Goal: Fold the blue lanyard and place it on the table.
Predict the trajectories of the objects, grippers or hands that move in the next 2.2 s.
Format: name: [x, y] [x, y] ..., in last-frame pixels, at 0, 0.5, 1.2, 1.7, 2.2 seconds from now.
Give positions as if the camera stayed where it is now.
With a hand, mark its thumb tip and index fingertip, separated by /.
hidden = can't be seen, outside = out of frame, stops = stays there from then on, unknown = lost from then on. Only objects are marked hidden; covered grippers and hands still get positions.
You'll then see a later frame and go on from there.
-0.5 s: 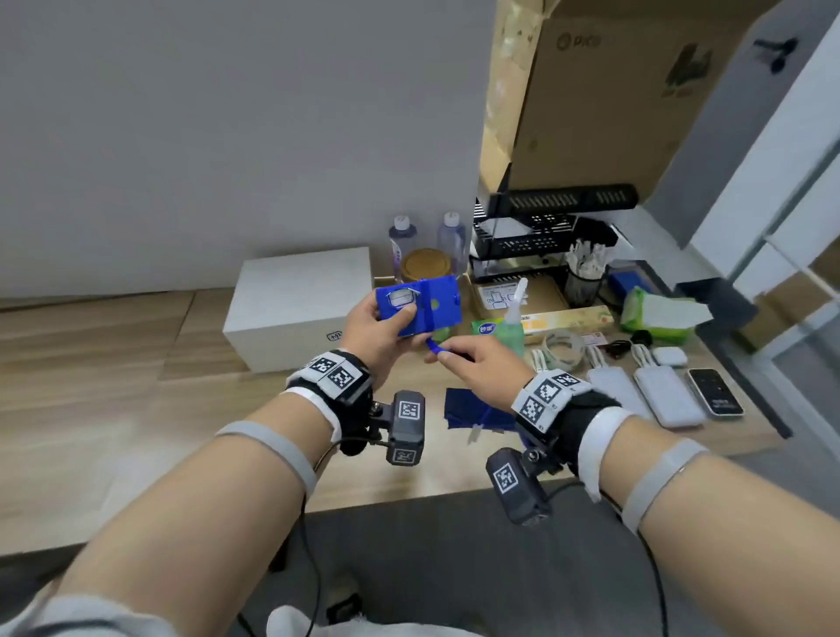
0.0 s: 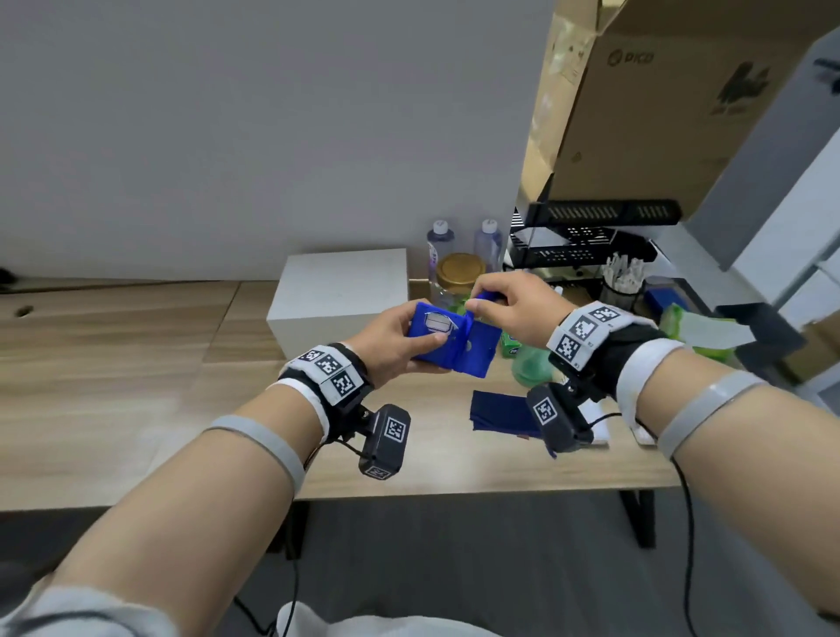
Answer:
blue badge holder with lanyard: [454, 338] [424, 300] [423, 356] [435, 415] [471, 370]
left hand: [446, 337]/[449, 322] [414, 305]/[418, 292] [418, 383]/[419, 367] [428, 411]/[436, 403] [445, 380]/[444, 373]
right hand: [468, 303]/[477, 315] [447, 332]/[438, 340] [415, 349]/[404, 354] [435, 412]/[433, 412] [477, 374]/[478, 370]

